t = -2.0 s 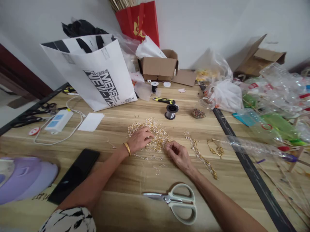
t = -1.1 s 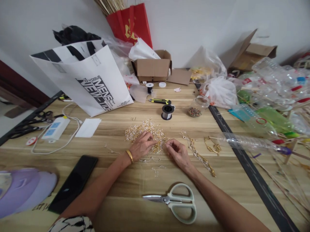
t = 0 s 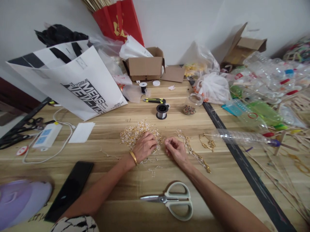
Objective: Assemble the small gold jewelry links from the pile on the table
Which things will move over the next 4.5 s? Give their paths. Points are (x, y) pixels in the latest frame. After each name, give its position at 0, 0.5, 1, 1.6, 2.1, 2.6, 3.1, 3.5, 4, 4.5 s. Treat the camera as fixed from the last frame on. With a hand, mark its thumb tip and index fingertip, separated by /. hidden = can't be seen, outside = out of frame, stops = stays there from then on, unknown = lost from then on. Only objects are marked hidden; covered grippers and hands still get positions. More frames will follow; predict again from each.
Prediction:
thin strand of small gold links: (164, 142) (164, 141) (165, 142) (164, 142) (164, 142) (164, 142) (170, 139) stops
right hand: (165, 142)/(166, 145) (165, 142)/(166, 145) (165, 143)/(166, 145) (165, 143)/(166, 145) (164, 143)/(165, 146) (165, 142)/(165, 145) (170, 138)/(171, 141) stops

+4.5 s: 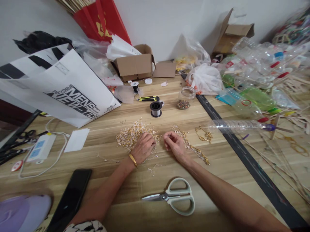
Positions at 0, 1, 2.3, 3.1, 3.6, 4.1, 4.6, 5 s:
left hand: (157, 144)/(156, 146) (155, 142)/(155, 143) (157, 147)/(158, 146) (149, 155)/(157, 143) (145, 155)/(146, 158) (154, 143)/(155, 145) stops

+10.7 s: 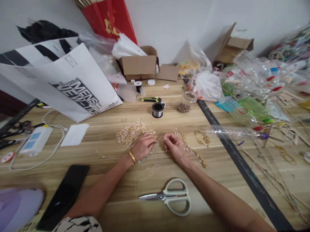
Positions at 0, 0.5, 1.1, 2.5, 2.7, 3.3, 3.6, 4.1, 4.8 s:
thin strand of small gold links: (163, 137) (161, 140) (157, 144) (157, 144) (157, 144) (163, 140) (165, 137) stops
left hand: (156, 143)/(157, 144) (156, 144)/(157, 144) (156, 145)/(157, 145) (155, 144)/(157, 147) (154, 144)/(157, 146) (148, 140)/(150, 142) (146, 143)/(148, 146) (150, 143)/(151, 145) (153, 144)/(151, 147)
right hand: (164, 137)/(165, 140) (162, 140)/(162, 142) (158, 145)/(157, 145) (158, 146)/(159, 147) (158, 146)/(159, 147) (162, 140)/(164, 142) (166, 137)/(167, 140) stops

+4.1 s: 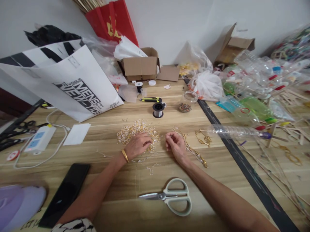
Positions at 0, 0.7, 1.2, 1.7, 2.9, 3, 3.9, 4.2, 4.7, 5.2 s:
thin strand of small gold links: (166, 136) (165, 136) (165, 136) (164, 136) (157, 142) (157, 142) (157, 143) (159, 143) (161, 142) (162, 141)
left hand: (151, 142)/(152, 144) (153, 144)/(151, 146) (154, 143)/(151, 146) (155, 143)/(155, 144) (157, 143)/(156, 144) stops
right hand: (166, 136)/(167, 139) (166, 136)/(166, 139) (165, 136)/(166, 139) (164, 137)/(165, 139) (158, 145)/(158, 144) (158, 145)/(158, 144) stops

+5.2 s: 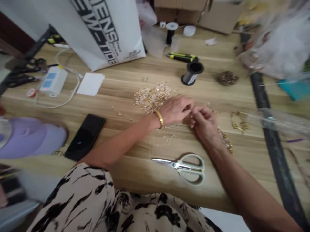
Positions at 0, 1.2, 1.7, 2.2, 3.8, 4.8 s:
left hand: (189, 110)/(190, 111) (189, 110)/(188, 113) (190, 110)/(187, 113) (174, 111)/(172, 114) (205, 187)/(198, 188) (184, 115)/(184, 116)
right hand: (193, 112)/(193, 114) (194, 111)/(191, 113) (195, 111)/(191, 113) (195, 111)/(192, 113) (193, 112)/(190, 115) (187, 115)/(185, 118)

